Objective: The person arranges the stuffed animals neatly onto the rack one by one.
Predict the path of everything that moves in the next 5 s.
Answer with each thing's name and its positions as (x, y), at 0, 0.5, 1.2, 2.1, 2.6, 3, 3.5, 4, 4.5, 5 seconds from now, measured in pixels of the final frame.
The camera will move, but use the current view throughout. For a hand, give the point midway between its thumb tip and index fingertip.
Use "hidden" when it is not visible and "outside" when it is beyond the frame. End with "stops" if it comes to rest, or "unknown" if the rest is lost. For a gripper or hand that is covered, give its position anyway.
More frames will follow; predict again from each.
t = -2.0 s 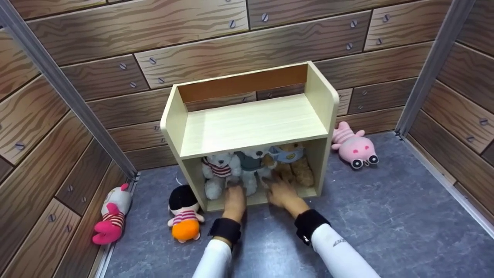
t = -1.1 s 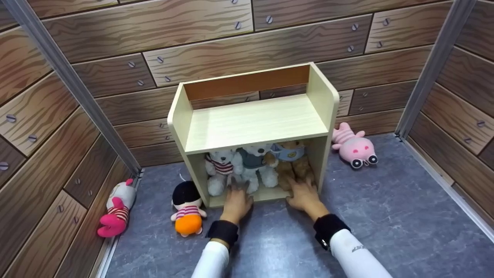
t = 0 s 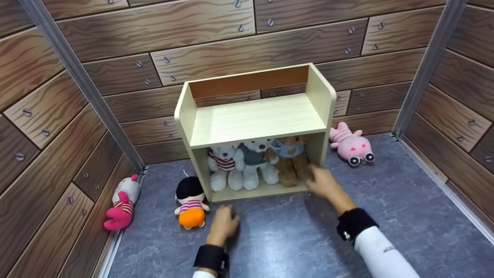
boy plush doll with striped shirt and orange shorts: (191, 202) (189, 201) (187, 201) (173, 210) (171, 208) (173, 207) (186, 212) (214, 186) (217, 118) (210, 84)
left hand: (244, 215) (203, 205) (197, 209) (180, 211) (175, 206) (179, 199) (192, 202) (218, 180) (220, 119) (216, 88)
right hand: (313, 177) (329, 143) (333, 121) (333, 122) (333, 123) (336, 114) stops

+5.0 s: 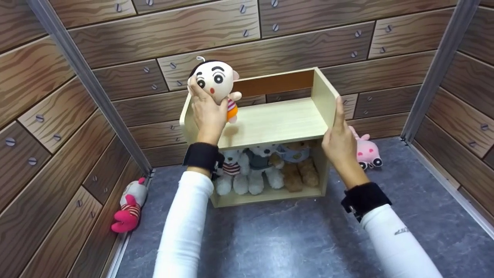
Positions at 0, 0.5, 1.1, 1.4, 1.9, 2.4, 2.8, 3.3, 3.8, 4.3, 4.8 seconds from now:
pink frog plush: (365, 149) (365, 149) (365, 149) (365, 149) (365, 149) (365, 149) (365, 149) (365, 149) (357, 143) (359, 144) (356, 159)
left hand: (221, 93) (221, 95) (217, 97) (217, 97) (216, 95) (213, 114) (212, 134) (218, 142) stops
right hand: (340, 120) (341, 119) (340, 120) (341, 119) (340, 119) (340, 119) (338, 137) (351, 157) (361, 159) (365, 157) (365, 163)

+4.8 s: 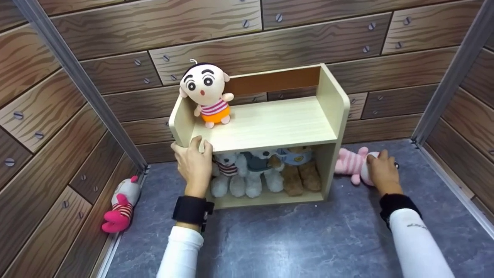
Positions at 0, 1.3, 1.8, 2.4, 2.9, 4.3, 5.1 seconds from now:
pink frog plush: (363, 166) (351, 182) (351, 185) (359, 192) (372, 163) (251, 88) (246, 85)
right hand: (372, 168) (361, 170) (364, 177) (368, 181) (385, 153) (265, 84) (259, 82)

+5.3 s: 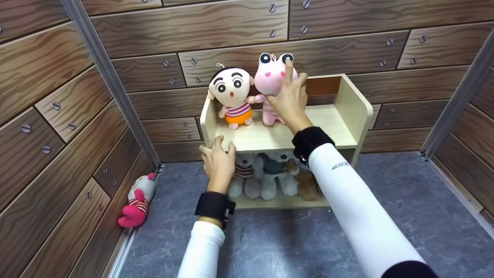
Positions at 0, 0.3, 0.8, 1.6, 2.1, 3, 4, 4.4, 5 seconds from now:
white and pink panda plush with yellow glasses: (138, 201) (138, 201) (138, 201) (138, 201) (138, 201) (138, 201) (149, 203) (162, 203) (155, 208)
left hand: (235, 143) (235, 143) (235, 144) (235, 143) (234, 144) (196, 175) (154, 214) (165, 213) (163, 219)
right hand: (283, 86) (284, 87) (285, 87) (292, 84) (350, 91) (366, 117) stops

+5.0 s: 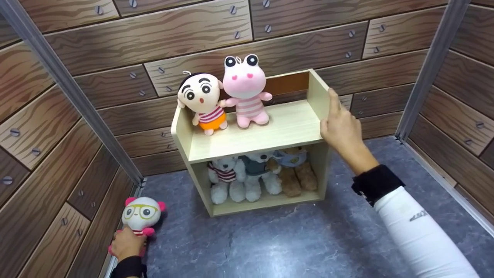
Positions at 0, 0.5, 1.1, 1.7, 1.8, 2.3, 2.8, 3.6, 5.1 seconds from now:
white and pink panda plush with yellow glasses: (139, 225) (146, 232) (202, 190) (298, 88) (301, 85) (305, 83) (298, 84) stops
left hand: (149, 234) (161, 240) (221, 197) (301, 108) (303, 105) (306, 100) (302, 99) (299, 100) (220, 122)

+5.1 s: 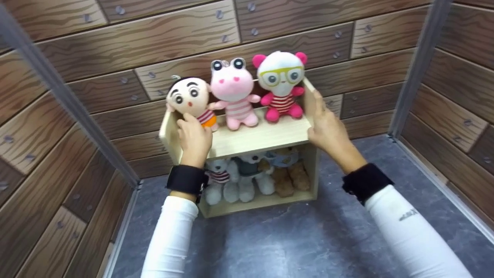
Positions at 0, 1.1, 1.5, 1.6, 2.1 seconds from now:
left hand: (209, 125) (196, 102) stops

